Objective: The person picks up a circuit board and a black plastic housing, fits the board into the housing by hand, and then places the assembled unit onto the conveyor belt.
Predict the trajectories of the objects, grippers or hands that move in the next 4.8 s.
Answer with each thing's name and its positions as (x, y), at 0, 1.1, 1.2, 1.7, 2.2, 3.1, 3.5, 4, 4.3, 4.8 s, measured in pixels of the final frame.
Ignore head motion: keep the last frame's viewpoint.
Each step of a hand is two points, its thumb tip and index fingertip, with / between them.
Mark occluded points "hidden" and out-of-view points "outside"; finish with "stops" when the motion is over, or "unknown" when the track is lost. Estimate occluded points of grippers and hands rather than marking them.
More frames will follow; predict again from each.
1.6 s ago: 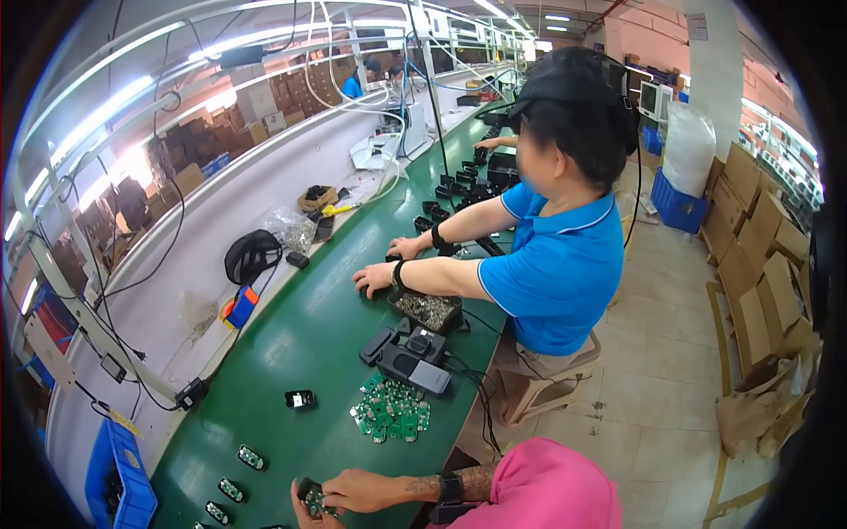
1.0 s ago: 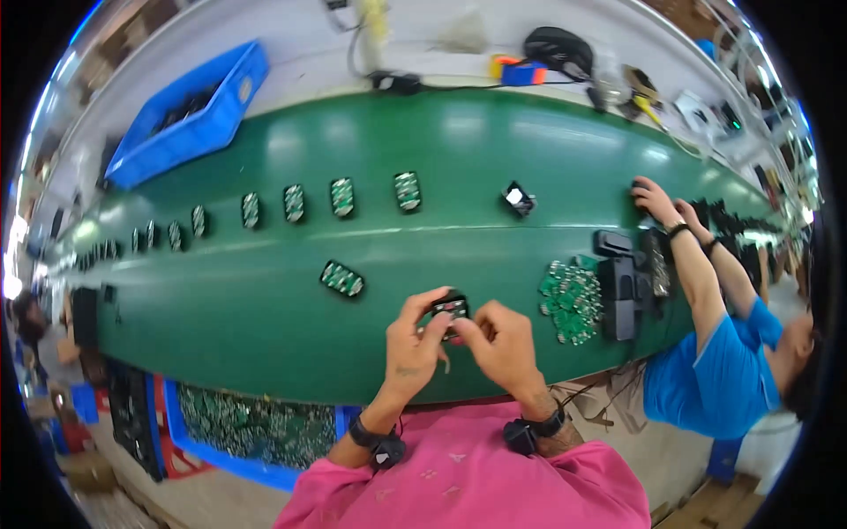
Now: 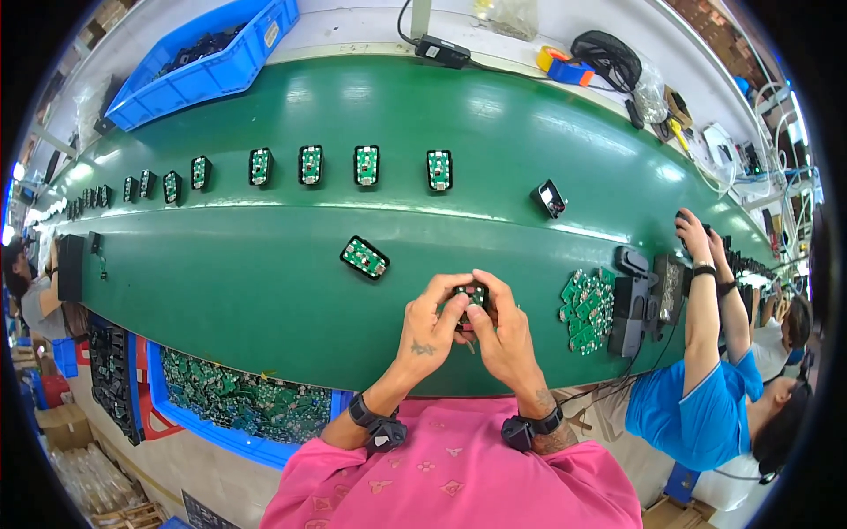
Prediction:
black housing with fitted green circuit board: (470, 304) (477, 183) stops
black plastic housing: (549, 200) (549, 200) (545, 203) (525, 264) (513, 285) (495, 287) (495, 286) (491, 293) (505, 301) (515, 287)
green circuit board: hidden hidden hidden (605, 263) (516, 293) (506, 295) (496, 301) (483, 291) (495, 302) (513, 301)
left hand: (463, 296)/(467, 277) (548, 223)/(528, 170) (552, 226)/(533, 176) (524, 259)/(533, 247) (510, 300)/(521, 285) (493, 302)/(510, 278) (494, 302)/(507, 266) (492, 304)/(488, 268) (503, 306)/(502, 271) (506, 308)/(512, 271)
right hand: (477, 307)/(475, 277) (574, 284)/(588, 272) (569, 284)/(580, 272) (608, 257)/(602, 257) (534, 290)/(529, 287) (521, 289)/(520, 285) (512, 293)/(511, 290) (500, 299)/(501, 285) (501, 306)/(501, 298) (520, 314)/(524, 311)

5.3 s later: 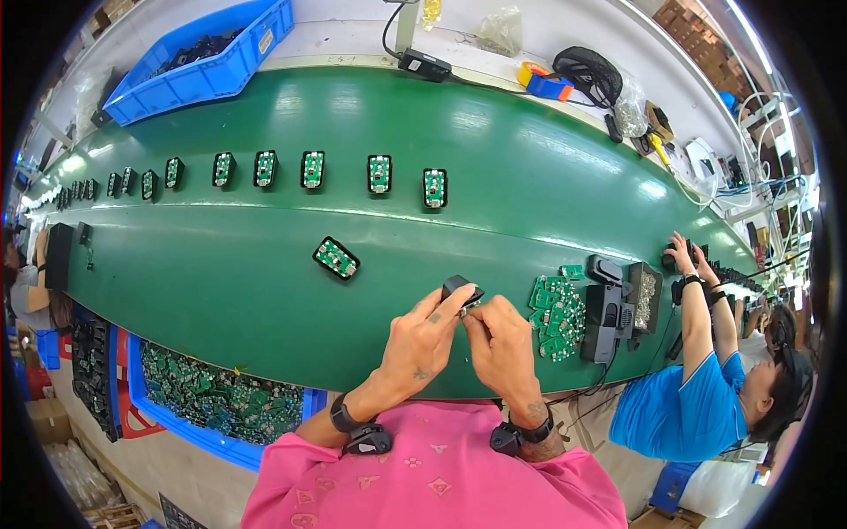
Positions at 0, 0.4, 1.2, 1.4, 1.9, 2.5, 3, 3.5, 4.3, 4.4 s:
black plastic housing: (459, 294) (457, 303) (468, 298) (470, 309) (475, 302) (470, 297) (467, 201) (459, 194) stops
green circuit board: (468, 305) (452, 315) (467, 307) (466, 322) (475, 305) (469, 297) (466, 200) (459, 194) stops
black plastic housing: (336, 258) (336, 258) (336, 258) (336, 258) (336, 258) (336, 258) (336, 258) (432, 253) (468, 254) (469, 254)
green circuit board: (335, 258) (335, 258) (335, 258) (335, 258) (335, 258) (335, 258) (335, 258) (437, 250) (476, 254) (476, 254)
left hand: (452, 320)/(469, 287) (442, 317)/(446, 279) (445, 307)/(454, 266) (444, 313)/(462, 272) (453, 311)/(462, 273) (452, 287)/(456, 269) (372, 272)/(320, 237) (437, 271)/(417, 223) (454, 276)/(451, 232) (454, 275)/(449, 230)
right hand: (470, 320)/(472, 319) (459, 311)/(464, 310) (461, 313)/(466, 325) (468, 321)/(474, 331) (474, 306)/(480, 318) (466, 293)/(467, 269) (474, 196)/(480, 183) (440, 251)/(437, 239) (461, 265)/(463, 250) (463, 264)/(467, 250)

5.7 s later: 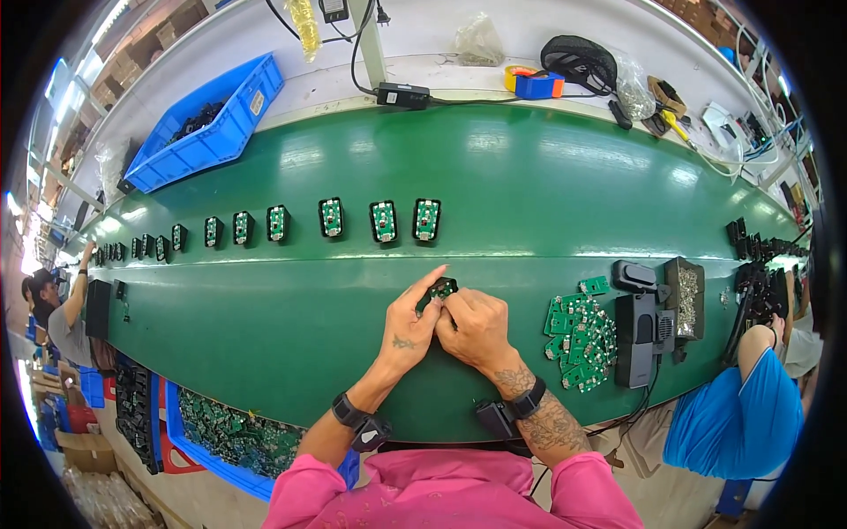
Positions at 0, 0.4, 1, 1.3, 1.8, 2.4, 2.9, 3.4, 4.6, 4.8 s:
black plastic housing: (439, 294) (439, 290) (436, 290) (430, 293) (425, 291) (440, 291) (452, 292) (413, 281) (433, 306) (445, 309)
green circuit board: (442, 292) (441, 290) (441, 291) hidden hidden hidden hidden (415, 280) hidden hidden
left hand: (437, 301)/(442, 267) (437, 300)/(438, 260) (436, 307)/(435, 270) (436, 306)/(433, 262) (421, 297)/(419, 258) (436, 304)/(437, 261) (467, 306)/(458, 260) (416, 286)/(399, 250) (433, 315)/(436, 280) (448, 314)/(447, 280)
right hand: (445, 306)/(455, 315) (444, 305)/(454, 313) (446, 303)/(452, 304) (437, 308)/(448, 312) (442, 302)/(443, 299) (448, 299)/(448, 311) (476, 284)/(480, 299) (458, 293)/(453, 297) (440, 328)/(454, 320) (456, 328)/(466, 325)

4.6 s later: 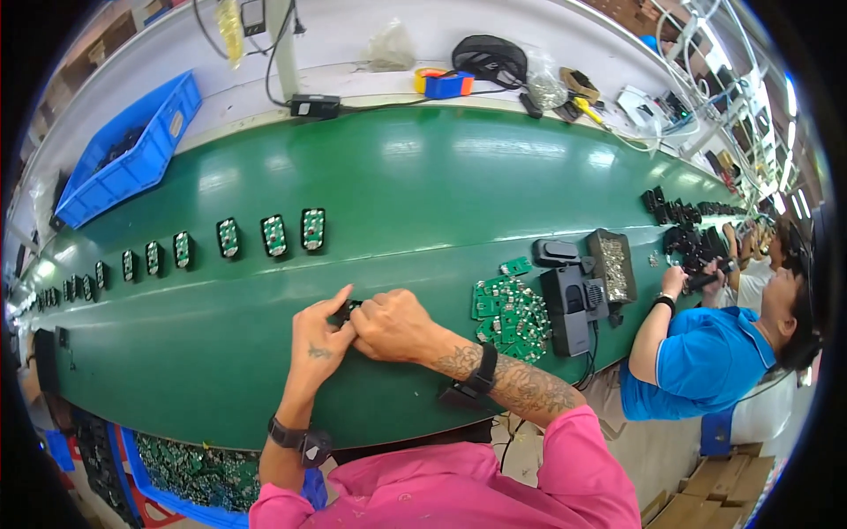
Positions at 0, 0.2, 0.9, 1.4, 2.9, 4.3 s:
black plastic housing: (348, 312) (362, 313) (351, 290) (370, 298) (388, 316) (403, 339)
green circuit board: hidden hidden (353, 290) (373, 303) (406, 314) (435, 322)
left hand: (351, 321)/(348, 286) (365, 319)/(359, 284) (349, 306)/(339, 270) (363, 312)/(363, 271) (402, 334)/(388, 308) (403, 335)/(412, 329)
right hand: (359, 333)/(372, 324) (375, 332)/(385, 327) (391, 317)/(402, 320) (380, 307)/(383, 313) (413, 333)/(394, 317) (425, 342)/(427, 342)

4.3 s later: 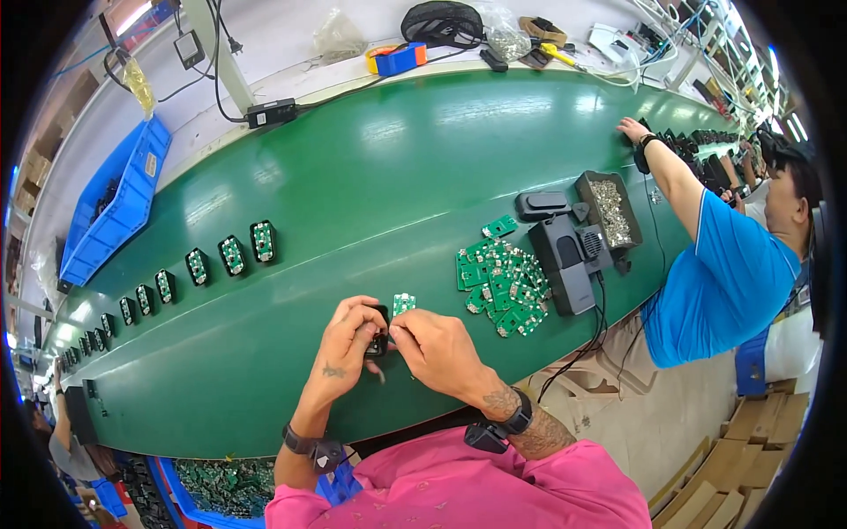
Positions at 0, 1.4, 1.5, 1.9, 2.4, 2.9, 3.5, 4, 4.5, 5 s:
black plastic housing: (376, 331) (397, 320) (396, 319) (406, 309) (408, 309) (412, 304) (399, 292) (404, 291) (405, 292) (423, 291)
green circuit board: (404, 307) (401, 316) (406, 316) (407, 313) (403, 314) (410, 313) (410, 304) (415, 305) (421, 296) (439, 291)
left hand: (375, 327)/(384, 318) (397, 324)/(402, 305) (402, 326)/(403, 295) (405, 323)/(401, 281) (410, 321)/(403, 283) (414, 322)/(405, 282) (404, 316)/(391, 280) (408, 317)/(398, 280) (411, 316)/(407, 282) (427, 311)/(417, 268)
right hand: (396, 330)/(399, 330) (413, 306)/(409, 298) (417, 306)/(418, 297) (420, 310)/(421, 294) (414, 312)/(409, 305) (424, 307)/(423, 303) (421, 313)/(425, 314) (427, 312)/(430, 312) (428, 310)/(432, 309) (452, 281)/(451, 283)

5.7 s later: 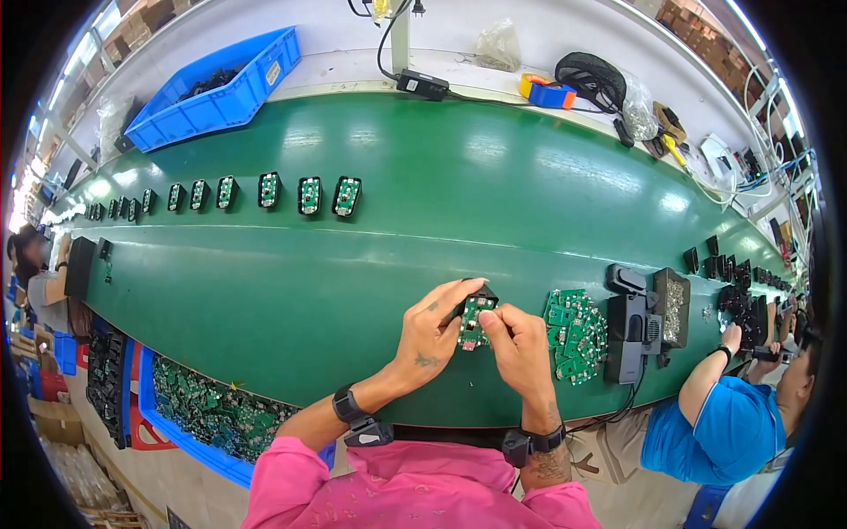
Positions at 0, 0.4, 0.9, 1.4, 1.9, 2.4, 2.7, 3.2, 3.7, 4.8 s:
black plastic housing: (476, 308) (480, 306) (466, 308) (444, 283) (454, 287) (452, 286) (448, 283) (459, 283) (464, 283) (466, 292)
green circuit board: (475, 321) (481, 312) (466, 308) (444, 282) (454, 285) (452, 285) (449, 280) (458, 279) (463, 282) (466, 290)
left hand: (461, 314)/(478, 279) (467, 312)/(478, 280) (462, 297)/(469, 280) (432, 272)/(443, 265) (444, 283)/(451, 260) (441, 281)/(449, 257) (435, 270)/(453, 264) (440, 266)/(454, 268) (457, 281)/(459, 252) (457, 283)/(464, 263)
right hand: (480, 317)/(490, 330) (488, 302)/(496, 319) (474, 301)/(471, 275) (463, 285)/(456, 258) (457, 301)/(461, 258) (451, 309)/(462, 264) (450, 308)/(461, 268) (462, 299)/(460, 273) (463, 304)/(467, 264) (462, 310)/(465, 265)

